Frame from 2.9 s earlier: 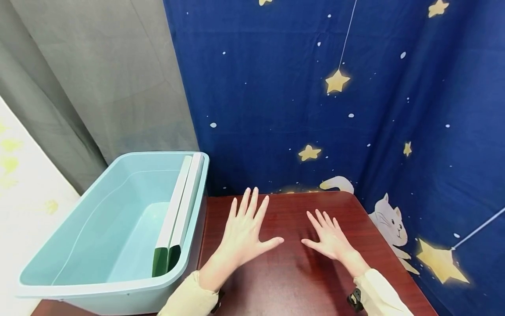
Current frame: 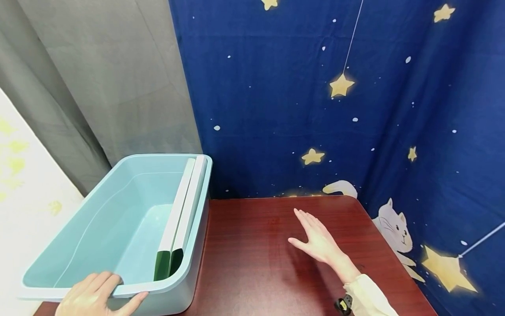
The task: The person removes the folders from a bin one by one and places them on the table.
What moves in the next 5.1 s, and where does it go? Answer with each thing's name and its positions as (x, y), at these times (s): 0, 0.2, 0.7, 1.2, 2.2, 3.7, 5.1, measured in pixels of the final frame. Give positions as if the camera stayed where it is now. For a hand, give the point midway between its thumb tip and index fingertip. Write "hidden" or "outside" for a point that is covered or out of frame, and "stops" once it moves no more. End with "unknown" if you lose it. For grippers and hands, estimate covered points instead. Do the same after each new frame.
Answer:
right hand: (288, 226) (284, 223) (275, 217) (263, 209) (208, 209) (164, 223) (173, 222)

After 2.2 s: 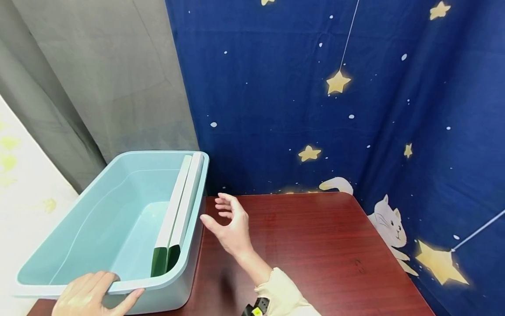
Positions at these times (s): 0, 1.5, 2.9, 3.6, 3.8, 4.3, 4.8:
right hand: (205, 206) (161, 220) (170, 219) (169, 223) (168, 223) (174, 213) (188, 203)

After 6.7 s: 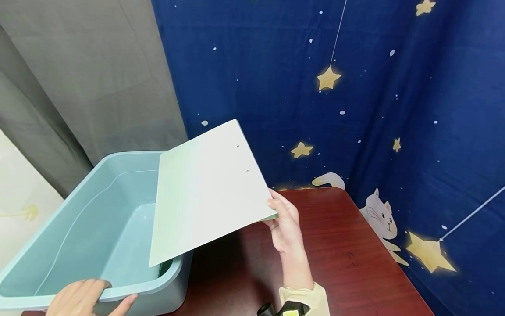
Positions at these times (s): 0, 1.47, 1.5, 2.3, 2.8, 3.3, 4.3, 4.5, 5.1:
light green folder: (208, 192) (245, 212) (244, 213) (240, 224) (236, 226) (231, 231) stops
right hand: (262, 196) (288, 229) (287, 230) (279, 240) (273, 240) (264, 243) (262, 251) stops

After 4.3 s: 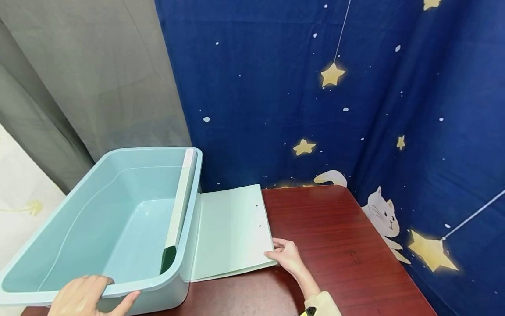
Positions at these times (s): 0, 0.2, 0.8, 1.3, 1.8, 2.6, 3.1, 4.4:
right hand: (264, 248) (264, 249) (263, 251) (266, 234) (257, 218) (205, 206) (174, 216) (169, 239)

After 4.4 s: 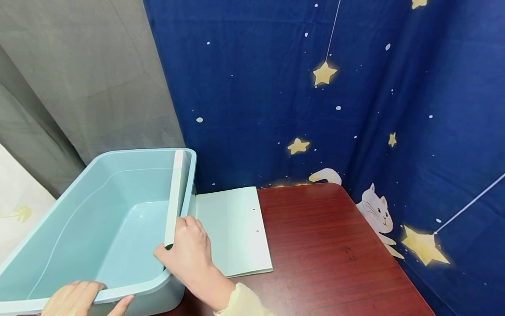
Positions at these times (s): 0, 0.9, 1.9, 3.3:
light green folder: (175, 205) (157, 212) (173, 196) (248, 189)
right hand: (163, 241) (181, 213) (227, 192) (303, 200)

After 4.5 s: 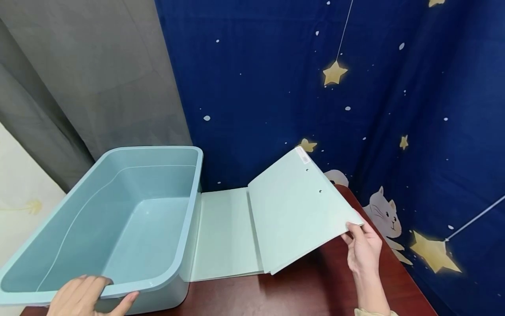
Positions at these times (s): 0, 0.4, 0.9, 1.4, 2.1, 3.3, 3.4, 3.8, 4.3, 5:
light green folder: (296, 211) (311, 211) (317, 214) (312, 214) (310, 223) stops
right hand: (344, 216) (361, 222) (362, 226) (355, 228) (353, 237) (354, 247) stops

